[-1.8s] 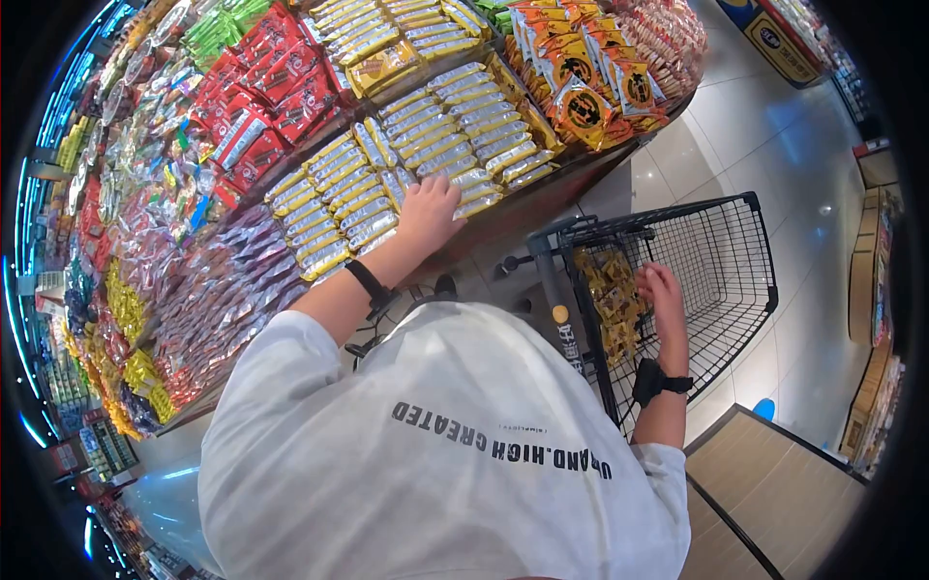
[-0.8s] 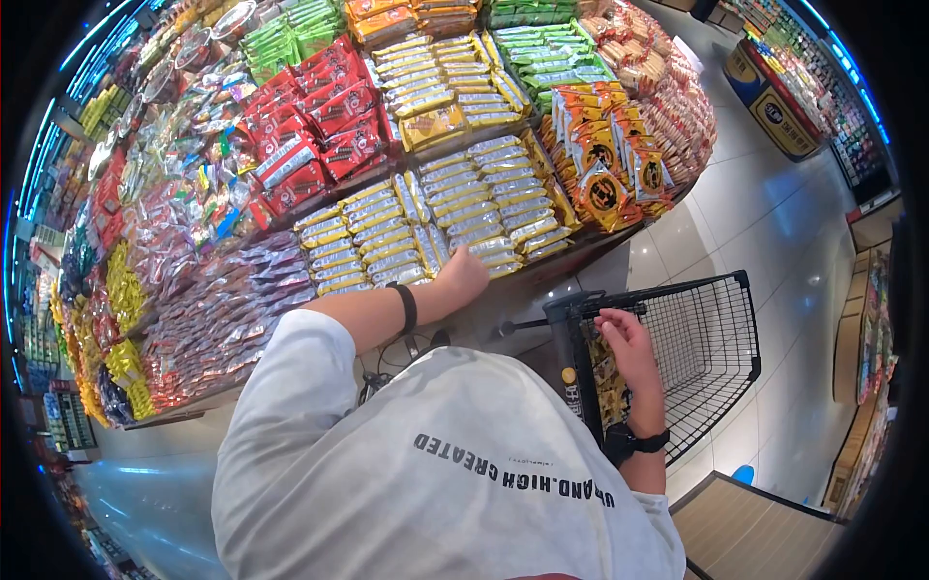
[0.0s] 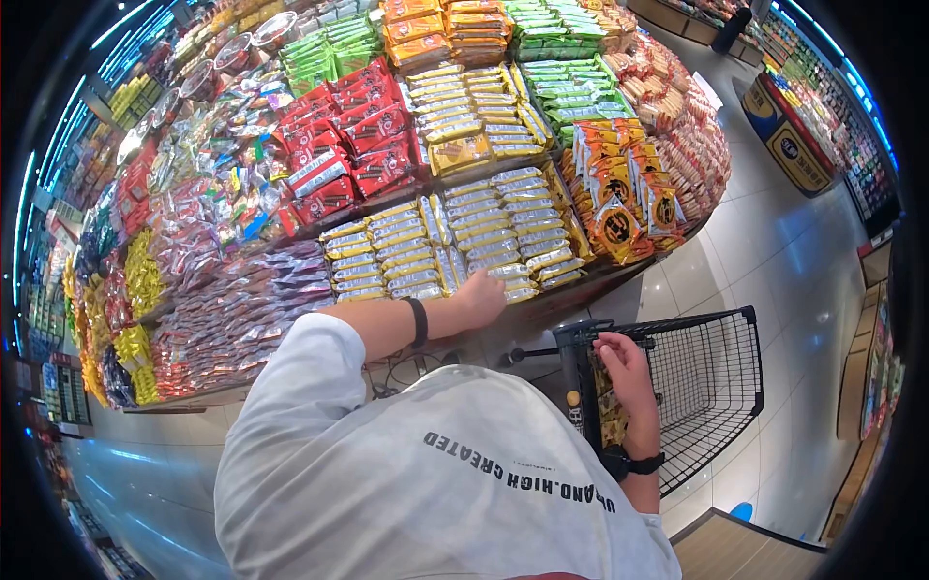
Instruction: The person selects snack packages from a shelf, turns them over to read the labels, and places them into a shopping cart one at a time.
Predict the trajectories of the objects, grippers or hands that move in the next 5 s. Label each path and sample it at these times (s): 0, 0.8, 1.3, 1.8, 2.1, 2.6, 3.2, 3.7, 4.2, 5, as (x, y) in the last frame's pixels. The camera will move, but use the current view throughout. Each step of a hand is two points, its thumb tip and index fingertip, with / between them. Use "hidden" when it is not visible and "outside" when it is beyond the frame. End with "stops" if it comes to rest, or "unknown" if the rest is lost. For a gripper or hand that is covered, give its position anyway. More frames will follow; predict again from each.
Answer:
yellow wafer snack pack: (517, 293) (517, 293) (510, 294) (515, 290) (525, 273) (522, 271) (537, 253) (498, 233) (474, 228) (689, 391)
left hand: (490, 307)/(486, 302) (495, 309)/(491, 293) (490, 307)/(483, 292) (496, 293)/(488, 283) (492, 260)/(495, 267) (477, 237)/(497, 252) (494, 244)/(513, 247) (468, 221)/(488, 214) (441, 226)/(460, 208) (505, 300)/(504, 281)
right hand: (603, 349)/(600, 337) (593, 348)/(590, 334) (590, 344)/(583, 332) (586, 341)/(581, 327) (581, 322)/(574, 305) (580, 296)/(572, 269) (554, 288)/(565, 253) (508, 296)/(529, 238) (465, 271)/(488, 224) (693, 391)/(689, 392)

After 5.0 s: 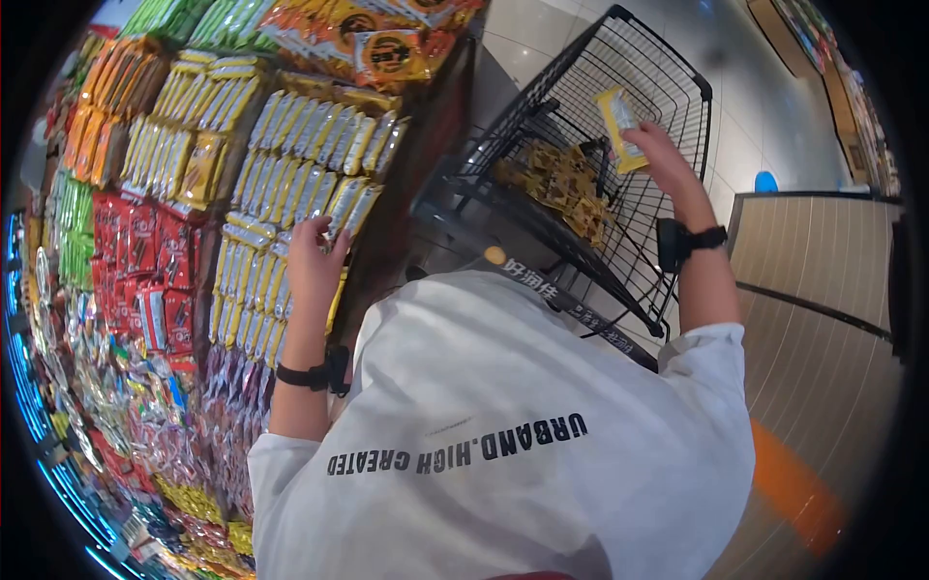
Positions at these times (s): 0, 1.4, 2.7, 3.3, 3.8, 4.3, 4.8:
yellow wafer snack pack: (621, 130) (589, 202) hidden hidden hidden hidden hidden
yellow wafer snack pack: (359, 212) (359, 212) (341, 214) (349, 237) (331, 249) (334, 250) (430, 143)
left hand: (348, 233)/(330, 219) (353, 232)/(339, 221) (324, 244)/(311, 235) (323, 285)/(309, 281) (293, 257)/(266, 254) (304, 249)/(277, 245) (341, 239)/(323, 220)
right hand: (623, 131)/(621, 133) (587, 216)/(586, 219) (409, 204)/(400, 194) (388, 176)/(376, 196) (364, 299)/(374, 283) (357, 294)/(364, 283) (462, 162)/(442, 154)

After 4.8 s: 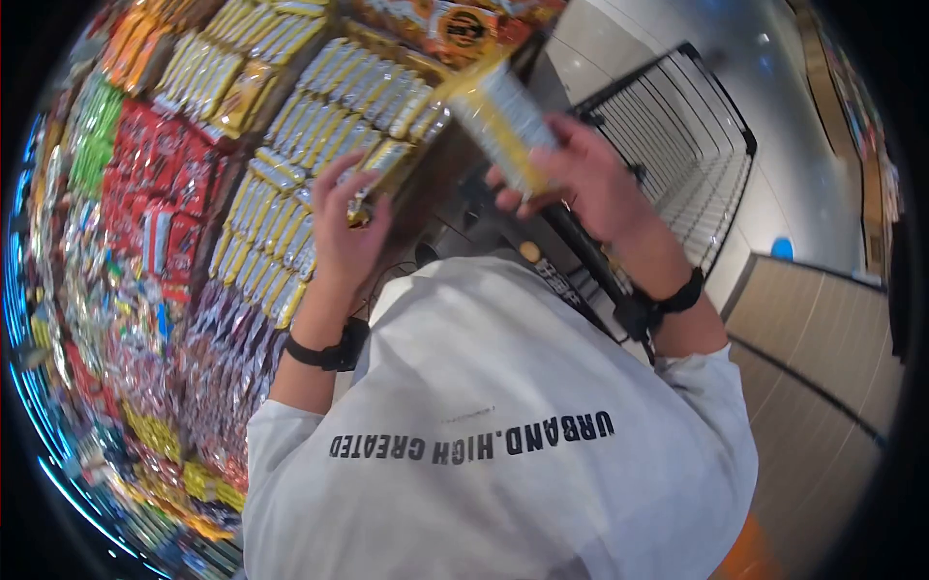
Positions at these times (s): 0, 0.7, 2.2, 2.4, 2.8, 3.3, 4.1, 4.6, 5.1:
yellow wafer snack pack: (501, 125) (631, 243) hidden hidden hidden hidden hidden hidden hidden
yellow wafer snack pack: (382, 164) (382, 164) (330, 157) (307, 154) (297, 195) (217, 155) (187, 173) (183, 184) (177, 203)
left hand: (382, 198)/(371, 173) (372, 197)/(359, 174) (304, 177)/(315, 179) (269, 186)/(283, 176) (254, 237)/(217, 215) (164, 217)/(156, 174) (148, 228)/(171, 159) (144, 232)/(163, 167) (136, 234)/(169, 170)
right hand: (537, 151)/(513, 139) (636, 237)/(633, 242) (614, 109)/(599, 107) (522, 107)/(498, 106) (356, 115)/(317, 146) (253, 215)/(221, 124) (248, 206)/(253, 173) (242, 203)/(246, 187) (245, 238)/(248, 230)

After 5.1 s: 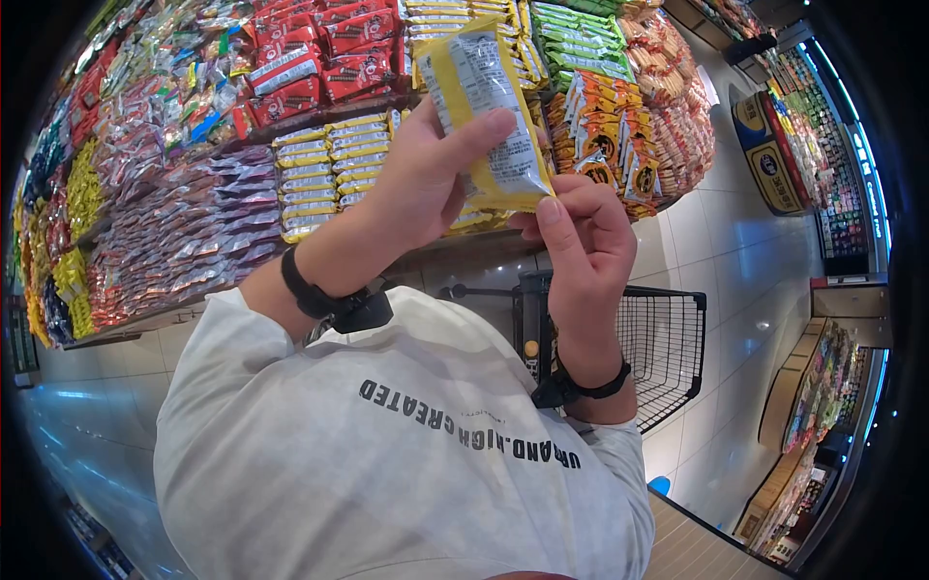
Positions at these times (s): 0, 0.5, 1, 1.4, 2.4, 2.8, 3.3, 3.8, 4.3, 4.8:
yellow wafer snack pack: (485, 119) (491, 140) (498, 157) (493, 160) (489, 146) (510, 157) (515, 149) (576, 229) (635, 359) (564, 409)
left hand: (501, 111)/(512, 104) (501, 112)/(513, 116) (511, 123)/(523, 135) (500, 120)/(518, 132) (498, 119)/(512, 119) (514, 125)/(530, 135) (525, 131)/(535, 136) (526, 230)/(543, 218) (476, 208)/(473, 203) (497, 230)/(485, 221)
right hand: (545, 207)/(547, 205) (545, 214)/(540, 217) (550, 219)/(546, 221) (551, 223)/(548, 222) (544, 223)/(544, 223) (563, 212)/(556, 215) (560, 203)/(556, 193) (584, 250)/(590, 236) (642, 357)/(640, 360) (566, 407)/(563, 414)

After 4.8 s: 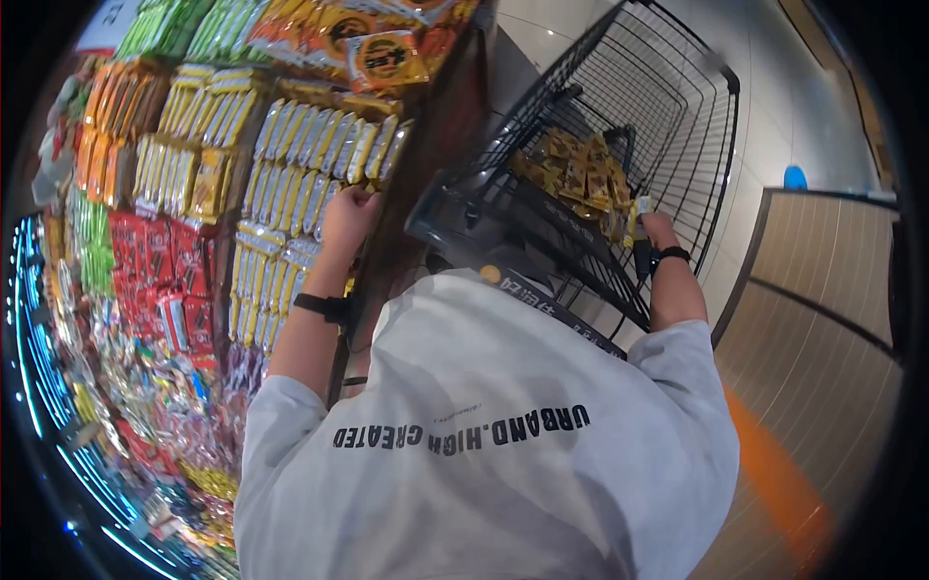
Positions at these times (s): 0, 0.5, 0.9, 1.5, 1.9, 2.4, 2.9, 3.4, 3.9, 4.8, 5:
yellow wafer snack pack: (637, 219) (618, 224) (612, 214) hidden hidden hidden hidden hidden hidden hidden hidden
yellow wafer snack pack: (395, 151) (395, 151) (395, 151) (395, 151) (384, 164) (368, 189) (356, 224) (307, 216) (315, 221) (596, 96) (640, 136)
left hand: (378, 196)/(367, 199) (388, 183)/(374, 191) (383, 185)/(371, 191) (377, 193)/(370, 193) (365, 209)/(355, 205) (305, 252)/(301, 255) (268, 285)/(251, 281) (243, 286)/(258, 250) (243, 281)/(262, 248) (369, 217)/(369, 208) (373, 201)/(367, 195)
right hand: (637, 217)/(642, 224) (619, 220)/(626, 225) (614, 196)/(616, 200) (628, 174)/(629, 182) (611, 136)/(606, 138) (431, 182)/(425, 182) (342, 240)/(329, 234) (311, 317)/(272, 247) (312, 330)/(267, 262) (613, 119)/(600, 109) (653, 146)/(646, 149)

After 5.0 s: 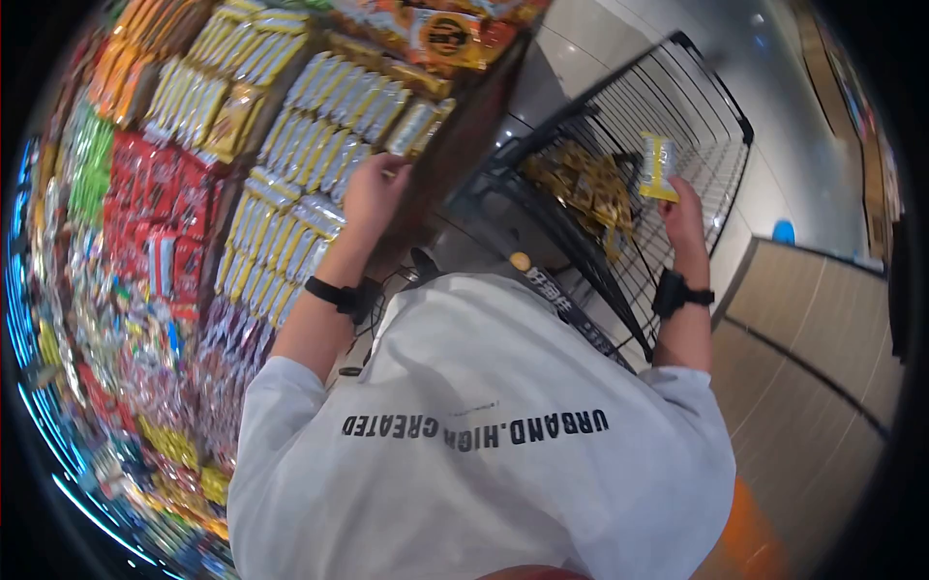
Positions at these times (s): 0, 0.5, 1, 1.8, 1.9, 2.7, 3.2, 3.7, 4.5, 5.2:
yellow wafer snack pack: (659, 165) (620, 242) hidden hidden hidden hidden hidden hidden hidden hidden
yellow wafer snack pack: (431, 128) (431, 128) (431, 128) (408, 129) (405, 141) (414, 184) (382, 175) (419, 196) (448, 219) (459, 204)
left hand: (408, 171)/(400, 165) (415, 163)/(408, 156) (418, 156)/(408, 156) (392, 164)/(384, 163) (381, 172)/(373, 171) (315, 254)/(298, 243) (300, 204)/(330, 195) (308, 252)/(337, 227) (397, 345)/(427, 334) (407, 311)/(438, 306)
right hand: (674, 176)/(667, 178) (622, 238)/(630, 253) (614, 245)/(614, 238) (619, 166)/(617, 158) (607, 157)/(605, 145) (446, 213)/(427, 175) (417, 246)/(413, 194) (473, 195)/(452, 187) (491, 166)/(432, 176) (523, 145)/(473, 149)

